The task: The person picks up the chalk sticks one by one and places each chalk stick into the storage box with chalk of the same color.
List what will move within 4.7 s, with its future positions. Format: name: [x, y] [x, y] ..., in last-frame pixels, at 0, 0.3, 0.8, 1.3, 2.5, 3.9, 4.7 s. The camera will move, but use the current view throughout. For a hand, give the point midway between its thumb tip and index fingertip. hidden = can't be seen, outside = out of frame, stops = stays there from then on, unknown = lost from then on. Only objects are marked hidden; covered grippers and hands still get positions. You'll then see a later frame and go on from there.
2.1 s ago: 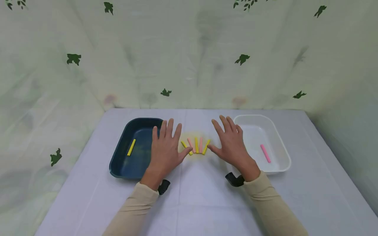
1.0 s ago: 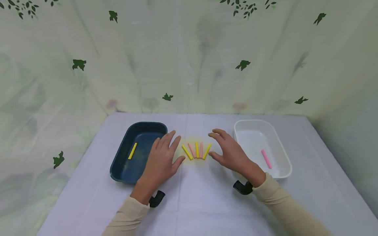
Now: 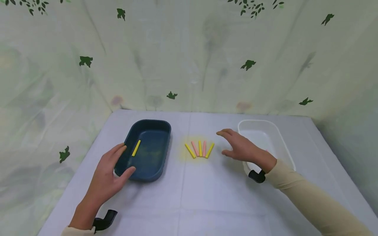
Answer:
left hand: [126, 158] [114, 155] [114, 158] [115, 159] [119, 162] stops
right hand: [214, 143] [213, 142] [205, 141] [205, 140] [198, 145] [202, 149] [203, 149]

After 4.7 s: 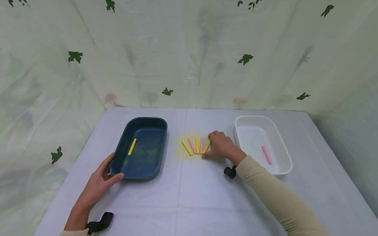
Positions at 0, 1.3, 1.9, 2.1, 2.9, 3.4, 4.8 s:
yellow chalk stick: [207, 146] [207, 136] [188, 123] [180, 126] [160, 136] [161, 138] [135, 141]
right hand: [200, 147] [200, 136] [181, 124] [173, 126] [155, 136] stops

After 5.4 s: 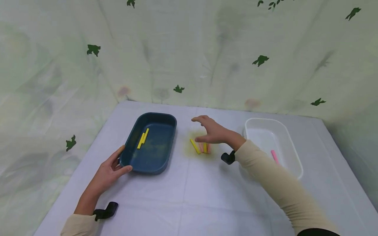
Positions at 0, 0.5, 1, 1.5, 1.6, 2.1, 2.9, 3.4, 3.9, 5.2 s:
yellow chalk stick: [205, 147] [205, 147] [205, 147] [205, 147] [205, 147] [205, 144] [206, 138] [184, 134] [172, 133] [169, 137]
right hand: [188, 130] [196, 144] [199, 142] [199, 143] [199, 142] [199, 145] [199, 138] [177, 134] [166, 134] [163, 138]

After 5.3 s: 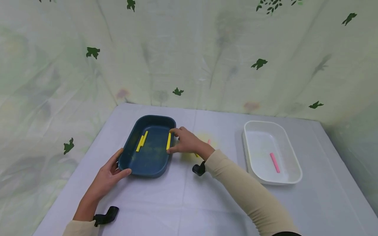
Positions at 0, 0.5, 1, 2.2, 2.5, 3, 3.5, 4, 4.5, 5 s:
yellow chalk stick: [169, 141] [168, 141] [168, 141] [146, 142] stops
yellow chalk stick: [197, 155] [197, 155] [197, 155] [197, 155] [197, 155] [197, 155] [197, 155] [193, 148] stops
right hand: [163, 141] [163, 142] [163, 141] [190, 142] [195, 145] [190, 146] stops

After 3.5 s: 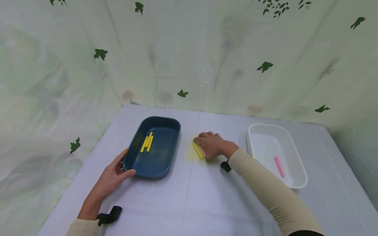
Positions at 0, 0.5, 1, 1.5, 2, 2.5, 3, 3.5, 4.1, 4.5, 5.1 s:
yellow chalk stick: [198, 150] [199, 150] [199, 150] [198, 148] [199, 142] [202, 128] [199, 127] [197, 126] [183, 129] [177, 134] [174, 140]
right hand: [193, 147] [192, 150] [192, 150] [192, 148] [193, 141] [195, 127] [193, 126] [189, 126] [177, 129] [171, 134] [169, 139]

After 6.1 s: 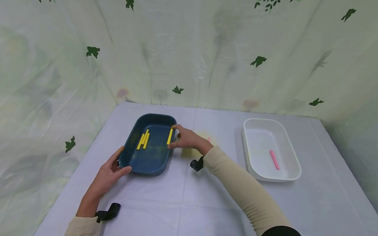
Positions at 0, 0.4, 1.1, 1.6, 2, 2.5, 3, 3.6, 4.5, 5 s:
yellow chalk stick: [170, 136] [170, 136] [149, 141] stops
left hand: [122, 156] [122, 156] [122, 156] [122, 156] [122, 155] [122, 155] [122, 156] [123, 156] [162, 130] [207, 134]
right hand: [164, 137] [164, 137] [164, 136] [171, 135] [183, 143] [196, 149] [208, 152] [262, 162] [288, 164] [291, 164]

